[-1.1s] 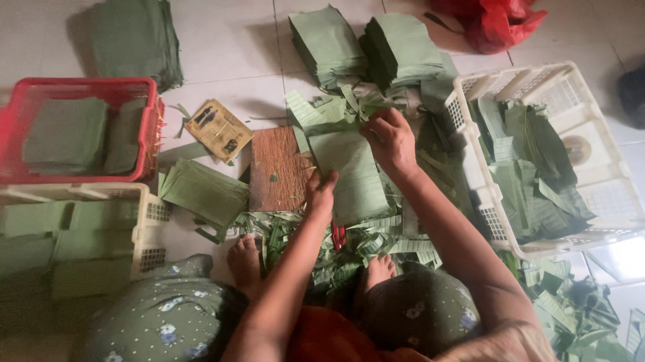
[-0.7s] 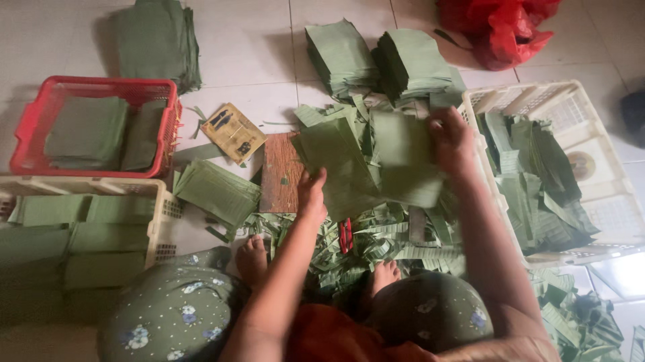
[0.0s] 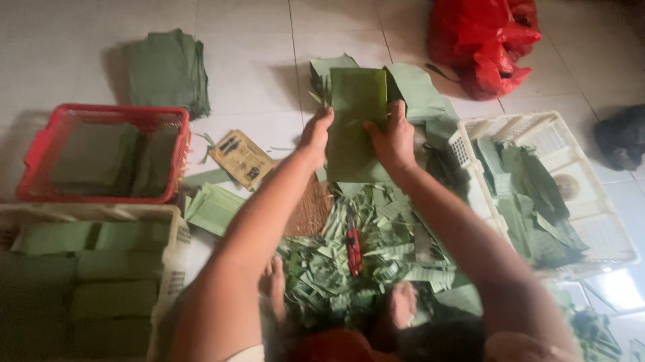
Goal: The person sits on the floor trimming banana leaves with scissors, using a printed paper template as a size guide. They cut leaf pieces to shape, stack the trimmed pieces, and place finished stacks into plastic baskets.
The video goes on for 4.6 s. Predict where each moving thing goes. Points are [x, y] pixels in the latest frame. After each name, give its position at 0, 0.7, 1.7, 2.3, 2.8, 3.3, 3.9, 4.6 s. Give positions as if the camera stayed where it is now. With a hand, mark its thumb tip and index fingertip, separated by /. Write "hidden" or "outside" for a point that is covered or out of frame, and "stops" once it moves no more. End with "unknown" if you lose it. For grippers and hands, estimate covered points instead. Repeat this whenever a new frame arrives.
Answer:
stack of wide banana leaf sheets: [358, 123] [339, 86] stops
bunch of trimmed banana leaf pieces: [341, 184] [278, 184] [278, 187] [299, 196] [225, 221] stops
ribbed banana leaf offcut: hidden [334, 170] [334, 170] [334, 170] [334, 170] [336, 154] [339, 135] [338, 138]
left hand: [331, 111]/[337, 109] [267, 168]/[289, 165] [271, 190]/[282, 186] [272, 238]/[273, 237] [202, 237]/[215, 229] [262, 192]/[255, 181] [317, 173]/[318, 174] [317, 170]/[312, 168]
right hand: [368, 123]/[387, 110] [296, 198]/[287, 182] [291, 190]/[292, 177] [305, 189]/[306, 171] [242, 207]/[243, 192] [322, 153]/[329, 139] [338, 174]/[347, 159] [338, 157]/[358, 143]

